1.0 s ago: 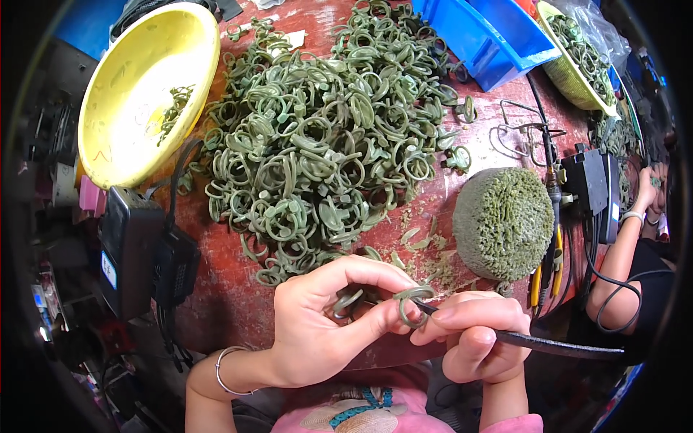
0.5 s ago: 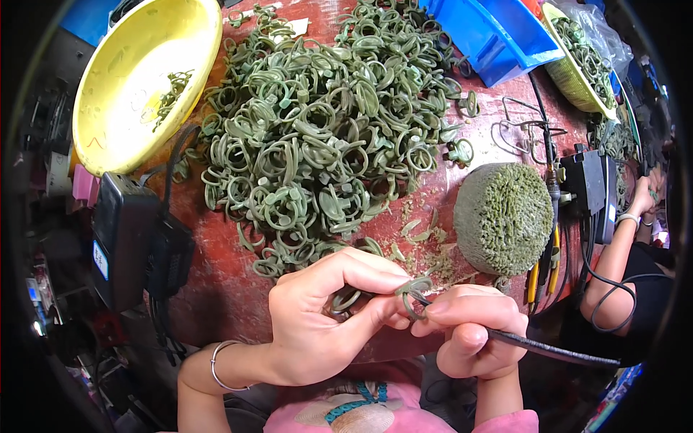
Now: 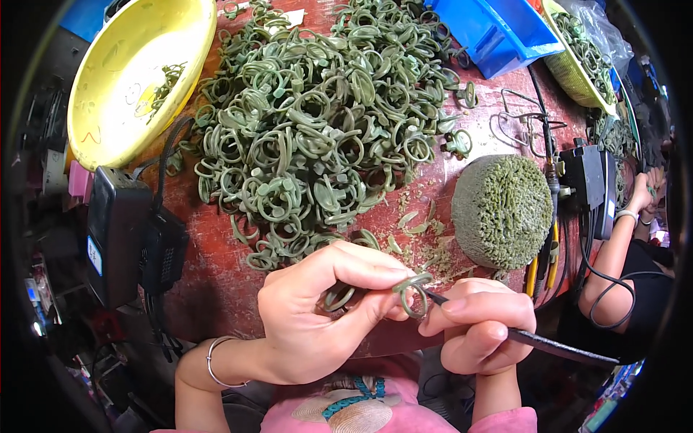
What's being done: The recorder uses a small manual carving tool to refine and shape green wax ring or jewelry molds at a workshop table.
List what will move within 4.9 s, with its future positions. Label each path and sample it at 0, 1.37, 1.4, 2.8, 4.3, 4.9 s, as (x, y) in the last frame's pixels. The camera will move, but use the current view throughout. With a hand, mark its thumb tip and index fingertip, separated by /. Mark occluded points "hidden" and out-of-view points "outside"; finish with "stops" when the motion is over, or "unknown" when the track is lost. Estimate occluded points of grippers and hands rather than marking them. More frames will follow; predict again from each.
black flat carving tool: (520, 336) (511, 345) (511, 344) (493, 355) (478, 359) (479, 358)
small bunch of green wax rings: (340, 297) (325, 296) (324, 296) (337, 313) (335, 311) (336, 296)
left hand: (399, 298)/(386, 279) (382, 289)/(364, 273) (382, 290)/(364, 274) (383, 287)/(402, 269) (389, 294)/(400, 263) (386, 289)/(400, 258)
right hand: (486, 333)/(451, 298) (432, 330)/(439, 296) (429, 330)/(435, 296) (418, 308)/(431, 290) (405, 326)/(426, 302) (398, 325)/(418, 302)

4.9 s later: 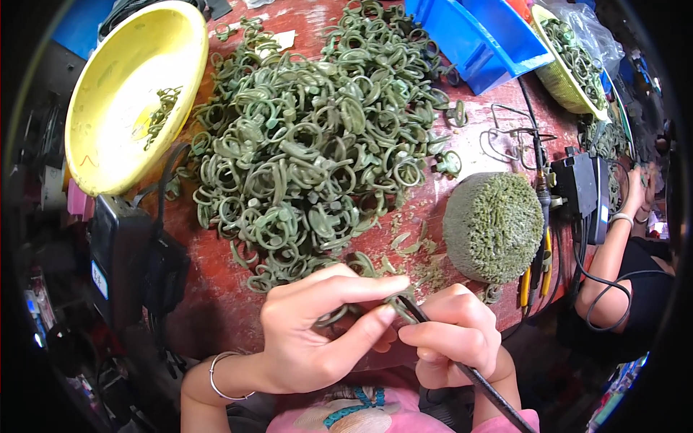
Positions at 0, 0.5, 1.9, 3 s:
black flat carving tool: (469, 370) (501, 363) (498, 368) (521, 322)
left hand: (380, 308)/(393, 280) (386, 311)/(395, 270) (382, 308)/(416, 287) (390, 312)/(410, 293)
right hand: (392, 342)/(409, 321) (438, 349)/(438, 328) (465, 371)/(441, 349) (471, 316)/(438, 316)

